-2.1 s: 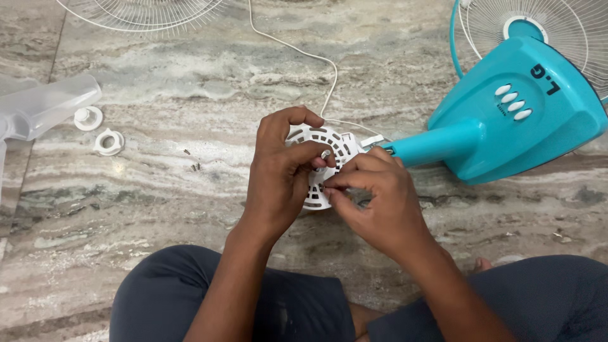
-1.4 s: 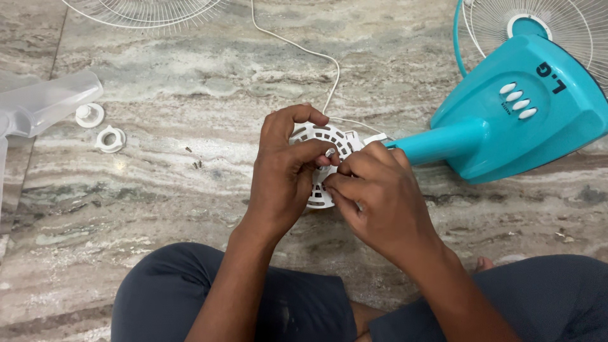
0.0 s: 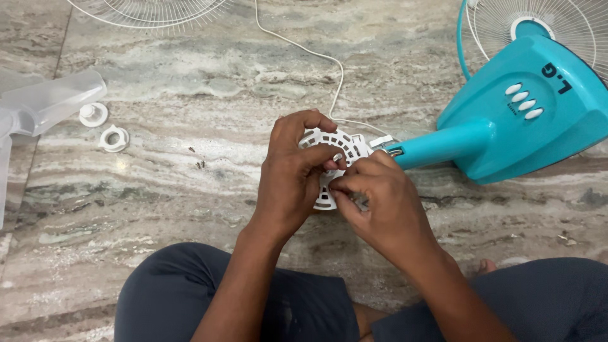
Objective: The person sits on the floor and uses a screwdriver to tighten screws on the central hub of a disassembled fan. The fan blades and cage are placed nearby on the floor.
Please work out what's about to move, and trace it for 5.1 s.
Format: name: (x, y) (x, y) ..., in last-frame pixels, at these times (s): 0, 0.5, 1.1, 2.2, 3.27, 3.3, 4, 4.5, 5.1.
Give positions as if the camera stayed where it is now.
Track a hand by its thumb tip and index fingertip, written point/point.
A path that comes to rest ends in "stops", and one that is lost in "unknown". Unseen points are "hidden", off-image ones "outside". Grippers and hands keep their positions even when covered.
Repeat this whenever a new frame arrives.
left hand: (325, 165)/(341, 158) (326, 163)/(344, 156) (322, 163)/(343, 154) (321, 166)/(349, 147) (323, 163)/(346, 151) stops
right hand: (336, 197)/(335, 189) (339, 194)/(337, 184) (354, 194)/(347, 185) (341, 197)/(336, 186) (336, 194)/(335, 183) (336, 194)/(336, 182) (334, 198)/(337, 187) (339, 202)/(333, 189) (355, 191)/(333, 182)

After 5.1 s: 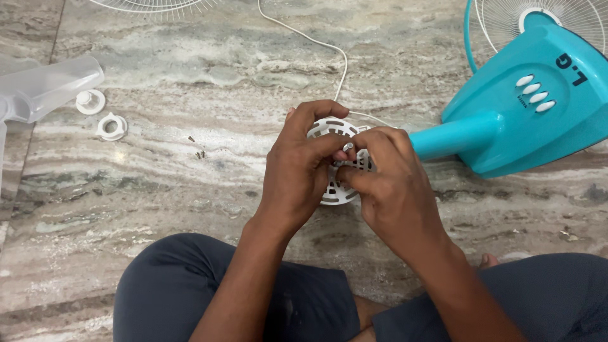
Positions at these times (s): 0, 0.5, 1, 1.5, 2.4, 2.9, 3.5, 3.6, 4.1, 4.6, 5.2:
right hand: (359, 183)/(337, 173) (346, 183)/(337, 173) (344, 194)/(340, 178) (340, 194)/(348, 177) (344, 192)/(344, 182) (339, 191)/(346, 178) (337, 187)/(341, 174) (339, 184)/(343, 171) (350, 182)/(349, 170) (351, 188)/(348, 177) (345, 190)/(343, 178)

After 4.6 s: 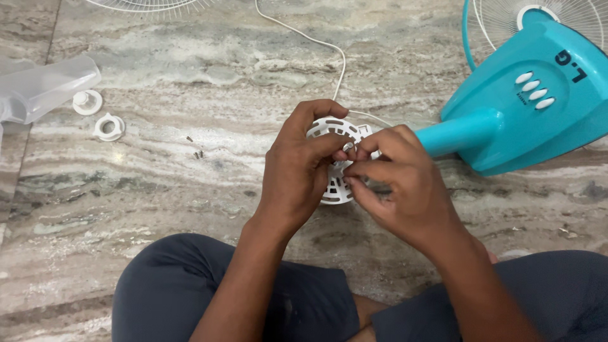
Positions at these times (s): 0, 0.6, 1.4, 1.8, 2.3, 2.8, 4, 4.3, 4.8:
right hand: (350, 186)/(348, 175) (345, 189)/(342, 177) (340, 188)/(343, 176) (344, 186)/(347, 177) (342, 187)/(348, 176) (341, 190)/(353, 178) (398, 183)/(408, 181) (360, 215)/(356, 202) (362, 232)/(355, 219)

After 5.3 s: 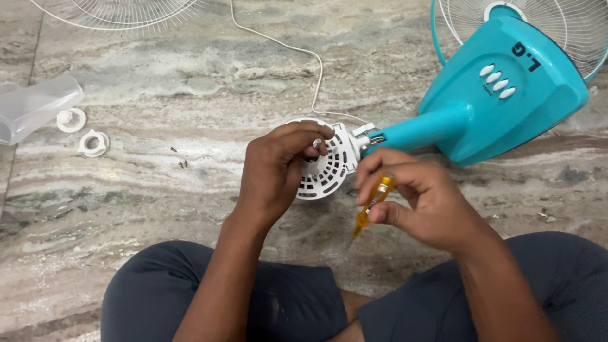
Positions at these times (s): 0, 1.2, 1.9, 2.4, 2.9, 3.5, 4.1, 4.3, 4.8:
yellow-handled screwdriver: (370, 208) (383, 152) (355, 167) (352, 170) (339, 174) (342, 165) (333, 173) (329, 180) (334, 164)
right hand: (361, 219)/(360, 205) (380, 157)/(387, 129) (351, 172)/(347, 157) (350, 176)/(341, 159) (320, 185)/(326, 151) (326, 168)/(334, 126) (325, 186)/(324, 150) (316, 198)/(326, 144) (316, 178)/(325, 119)

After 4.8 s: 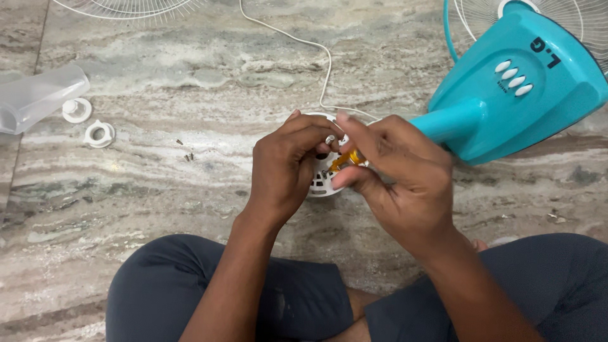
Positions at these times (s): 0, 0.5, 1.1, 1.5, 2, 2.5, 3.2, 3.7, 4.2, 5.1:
yellow-handled screwdriver: (346, 160) (339, 162) (346, 160) (339, 167) (348, 166) (337, 175) (331, 167) (334, 165) (342, 162) (339, 158)
right hand: (326, 174)/(338, 114) (341, 165)/(334, 125) (349, 164)/(345, 113) (332, 173)/(328, 132) (327, 183)/(343, 136) (318, 191)/(332, 157) (339, 164)/(324, 142) (331, 172)/(318, 142) (346, 162)/(325, 145) (329, 159)/(340, 127)

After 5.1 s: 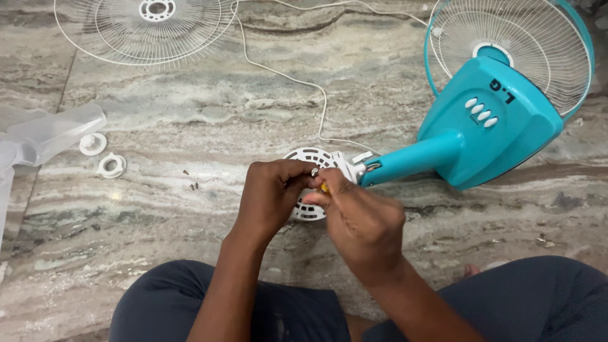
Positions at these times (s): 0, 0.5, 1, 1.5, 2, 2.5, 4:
teal fan body with white motor head: (428, 155) (440, 146) (435, 149) stops
yellow-handled screwdriver: (324, 187) (397, 151) (386, 156) (365, 181) (373, 188) stops
left hand: (308, 180)/(319, 166) (304, 180)/(317, 166) (318, 176)/(307, 165) (284, 181)/(280, 161) (290, 199)/(295, 180) (286, 191)/(292, 169) (320, 243)/(293, 152)
right hand: (316, 188)/(324, 161) (381, 143)/(399, 130) (373, 154)/(379, 140) (341, 176)/(349, 152) (367, 198)/(350, 168) (375, 193)/(351, 165) (372, 185)/(357, 166)

